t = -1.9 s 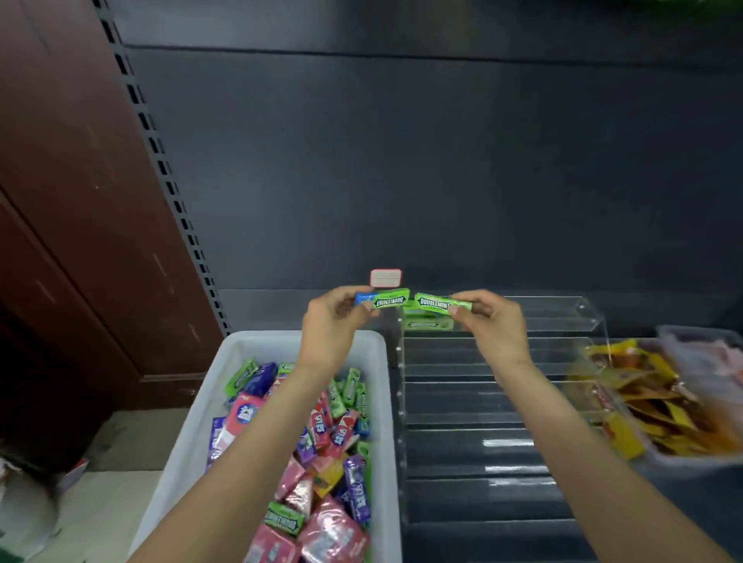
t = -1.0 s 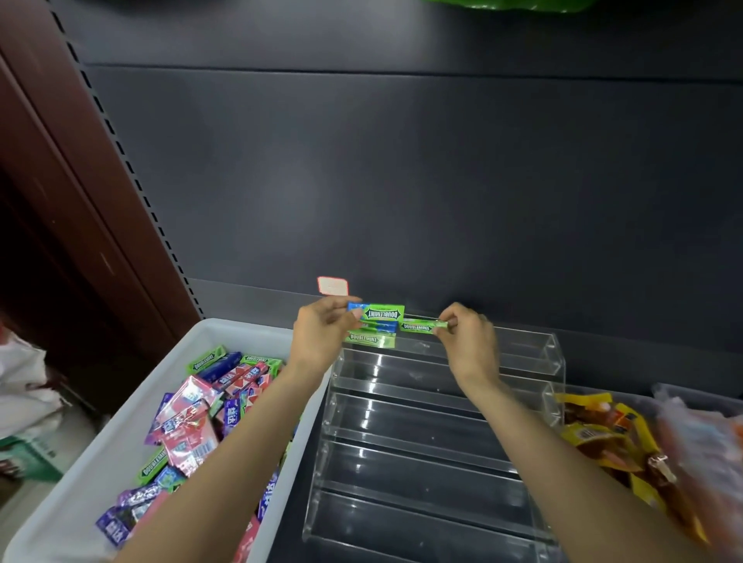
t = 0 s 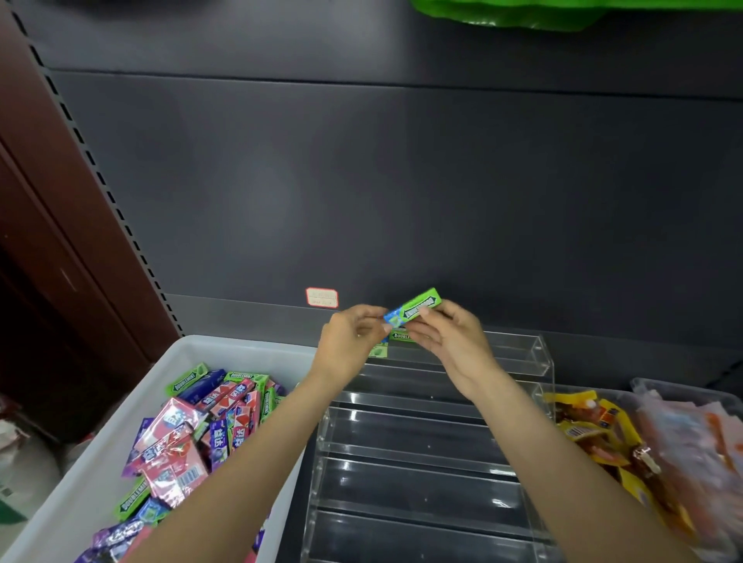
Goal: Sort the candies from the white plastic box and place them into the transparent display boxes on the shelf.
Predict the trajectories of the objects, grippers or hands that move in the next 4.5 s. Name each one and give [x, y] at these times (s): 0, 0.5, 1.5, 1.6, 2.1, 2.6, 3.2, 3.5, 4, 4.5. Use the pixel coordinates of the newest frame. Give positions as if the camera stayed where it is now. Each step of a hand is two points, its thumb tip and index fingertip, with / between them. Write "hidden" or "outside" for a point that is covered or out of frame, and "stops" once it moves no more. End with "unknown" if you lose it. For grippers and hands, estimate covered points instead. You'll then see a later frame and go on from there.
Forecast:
green and blue Doublemint gum pack: [412, 308] [404, 334] [414, 341] stops
green Doublemint gum pack: hidden hidden hidden hidden hidden [262, 394] [274, 375] [270, 378] [313, 354] [417, 332]
green and blue Doublemint gum pack: hidden hidden hidden hidden hidden hidden hidden [256, 389] [271, 336] [377, 314]
left hand: [389, 324]/[389, 313] [363, 349]/[373, 316] [184, 405]/[188, 378] [171, 411]/[179, 382] [206, 409]/[212, 377] [217, 392]/[225, 374] [256, 380]/[277, 375] [250, 386]/[259, 379] [253, 324]/[246, 322] [358, 303]/[352, 303]
right hand: [419, 308]/[411, 306] [407, 331]/[406, 324] [247, 389]/[241, 381] [230, 400]/[228, 385] [243, 394]/[255, 378] [254, 407]/[261, 389] [274, 375]/[275, 350] [270, 379]/[273, 355] [317, 353]/[312, 334] [426, 335]/[415, 322]

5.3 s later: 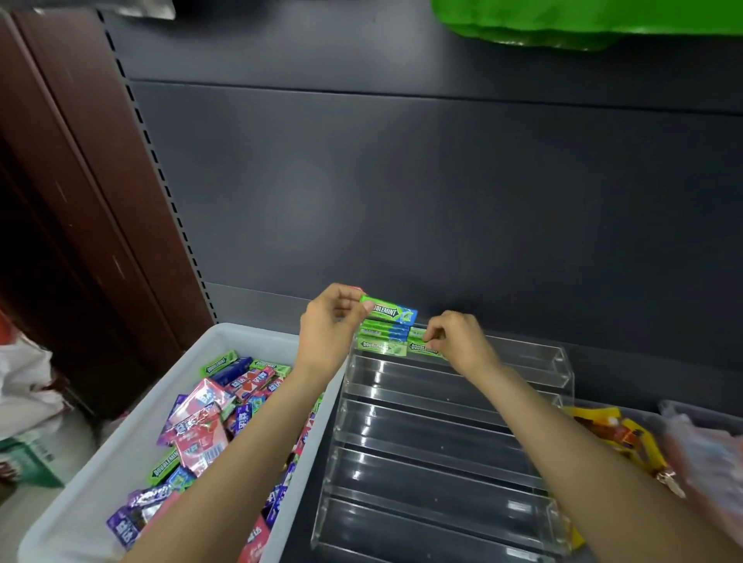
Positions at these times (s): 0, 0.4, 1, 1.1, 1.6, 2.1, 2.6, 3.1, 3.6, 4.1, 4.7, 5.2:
green and blue Doublemint gum pack: [389, 310] [413, 314] [435, 338] [431, 335] [433, 341] stops
green Doublemint gum pack: hidden hidden hidden hidden hidden [247, 365] [258, 364] [281, 354] [307, 341] [308, 340] [398, 335] [498, 336]
green Doublemint gum pack: hidden hidden hidden hidden hidden hidden hidden hidden hidden [290, 381] [352, 334] [441, 320]
left hand: [372, 300]/[366, 299] [397, 301]/[394, 299] [382, 351]/[396, 317] [383, 350]/[397, 317] [366, 349]/[372, 322] [216, 379]/[223, 359] [241, 375]/[249, 358] [242, 362]/[248, 356] [300, 387]/[304, 369] [286, 371]/[293, 366] [340, 325]/[341, 318] [427, 314]/[429, 310]
right hand: [430, 342]/[426, 341] [424, 319]/[416, 307] [446, 345]/[440, 333] [441, 345]/[434, 337] [397, 350]/[393, 337] [273, 370]/[272, 363] [269, 373]/[279, 360] [291, 365]/[298, 361] [319, 352]/[324, 342] [322, 353]/[323, 344] [410, 355]/[403, 338] [510, 343]/[504, 332]

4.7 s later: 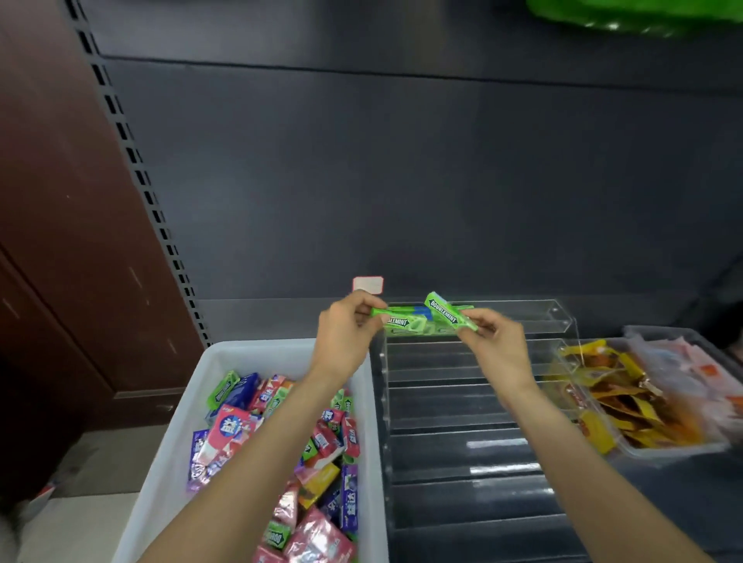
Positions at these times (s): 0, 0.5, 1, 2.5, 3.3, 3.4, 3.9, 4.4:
green Doublemint gum pack: [450, 312] [514, 299] [501, 308] [494, 308] stops
green Doublemint gum pack: [401, 320] [474, 292] [481, 293] [495, 316] stops
green and blue Doublemint gum pack: [299, 435] [299, 435] [299, 435] [299, 435] [299, 435] [299, 435] [304, 429] [257, 380]
left hand: [386, 314]/[386, 308] [458, 290]/[460, 285] [466, 288]/[468, 284] [458, 321]/[456, 299] [275, 406]/[264, 381] [252, 428]/[240, 392] [251, 433]/[243, 391] [241, 389]/[246, 383]
right hand: [457, 329]/[454, 314] [523, 302]/[515, 294] [513, 308]/[512, 302] [507, 312]/[505, 309] [336, 370]/[324, 358] [307, 399]/[295, 376] [301, 450]/[289, 401] [263, 374]/[266, 364]

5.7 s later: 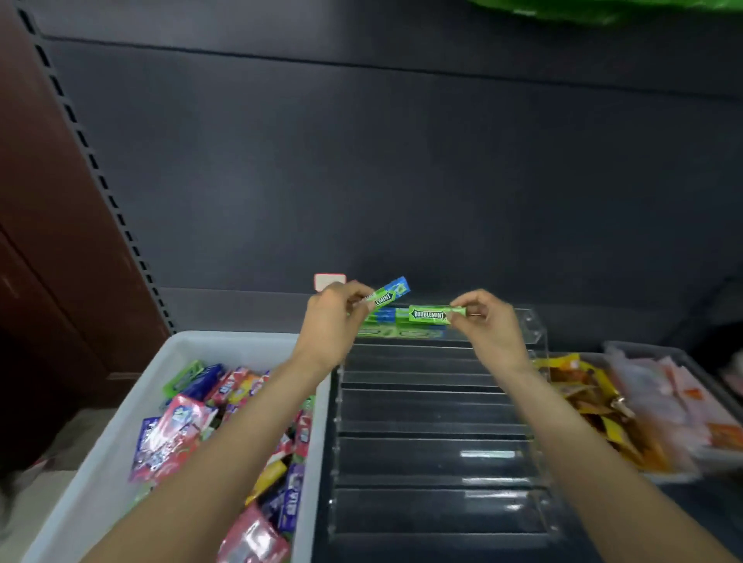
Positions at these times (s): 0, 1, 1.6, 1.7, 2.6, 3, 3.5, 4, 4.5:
green and blue Doublemint gum pack: [385, 295] [450, 290] [481, 299] [486, 309] [474, 326] [469, 333] stops
green Doublemint gum pack: [437, 315] [464, 327] stops
purple Extra gum pack: hidden hidden hidden hidden hidden hidden hidden [187, 435] [160, 414]
left hand: [370, 300]/[374, 296] [440, 294]/[440, 288] [458, 300]/[456, 287] [446, 313]/[443, 292] [413, 329]/[413, 297] [208, 415]/[209, 391] [92, 467]/[96, 428] [137, 451]/[145, 414] [148, 428]/[152, 424]
right hand: [446, 316]/[449, 308] [480, 319]/[481, 321] [491, 301]/[485, 293] [495, 307]/[489, 298] [458, 328]/[449, 314] [319, 391]/[306, 383] [217, 448]/[220, 408] [180, 440]/[193, 419] [228, 438]/[241, 406]

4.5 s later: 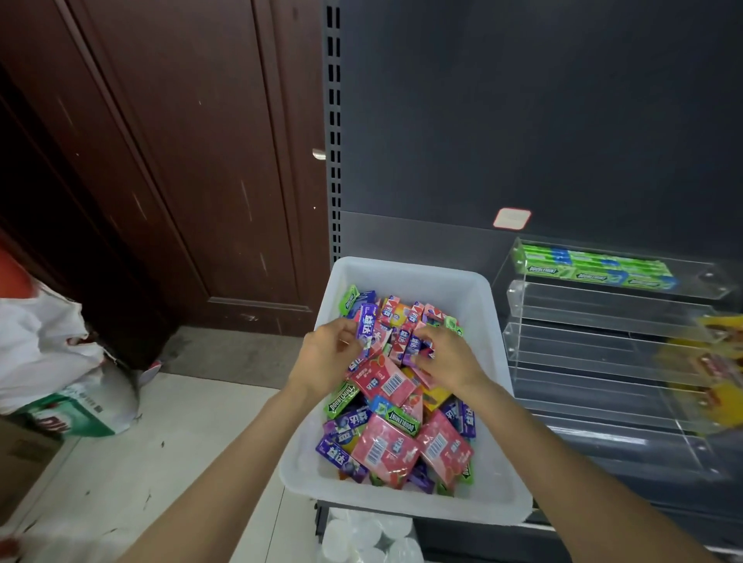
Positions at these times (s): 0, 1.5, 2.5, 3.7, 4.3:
purple Extra gum pack: [367, 324] [503, 268] [561, 271] [545, 304] [545, 304]
purple Extra gum pack: [412, 348] [549, 293] stops
pink Extra gum box: hidden [438, 362] [438, 362] [438, 362] [364, 336]
left hand: [362, 334]/[359, 332] [517, 284]/[496, 242] [539, 284]/[530, 249] [381, 322]/[381, 294] [331, 351]/[316, 310]
right hand: [411, 353]/[414, 328] [559, 294]/[551, 282] [572, 286]/[566, 269] [450, 305]/[437, 294] [364, 351]/[373, 307]

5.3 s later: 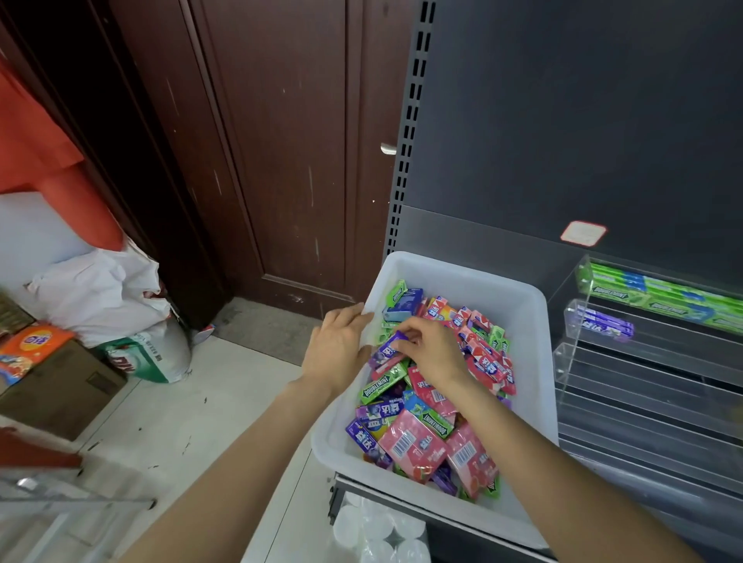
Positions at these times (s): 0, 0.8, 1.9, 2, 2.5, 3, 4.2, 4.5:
purple Extra gum pack: [389, 351] [319, 368] [343, 352] [362, 340] [575, 288] [605, 278] [637, 299] [627, 330]
purple Extra gum pack: [381, 410] hidden [384, 373] [415, 365] [647, 327] [615, 325] [629, 334] [629, 334]
left hand: [373, 338]/[370, 300] [332, 379]/[323, 365] [358, 366]/[346, 355] [375, 356]/[365, 346] [580, 300]/[580, 278] [610, 282]/[607, 267] [635, 308]/[622, 297] [607, 311]/[595, 285]
right hand: [393, 338]/[393, 327] [361, 414]/[356, 384] [385, 384]/[387, 374] [413, 360]/[410, 339] [670, 329]/[683, 317] [640, 327]/[644, 320] [646, 322]/[653, 319] [657, 325]/[651, 321]

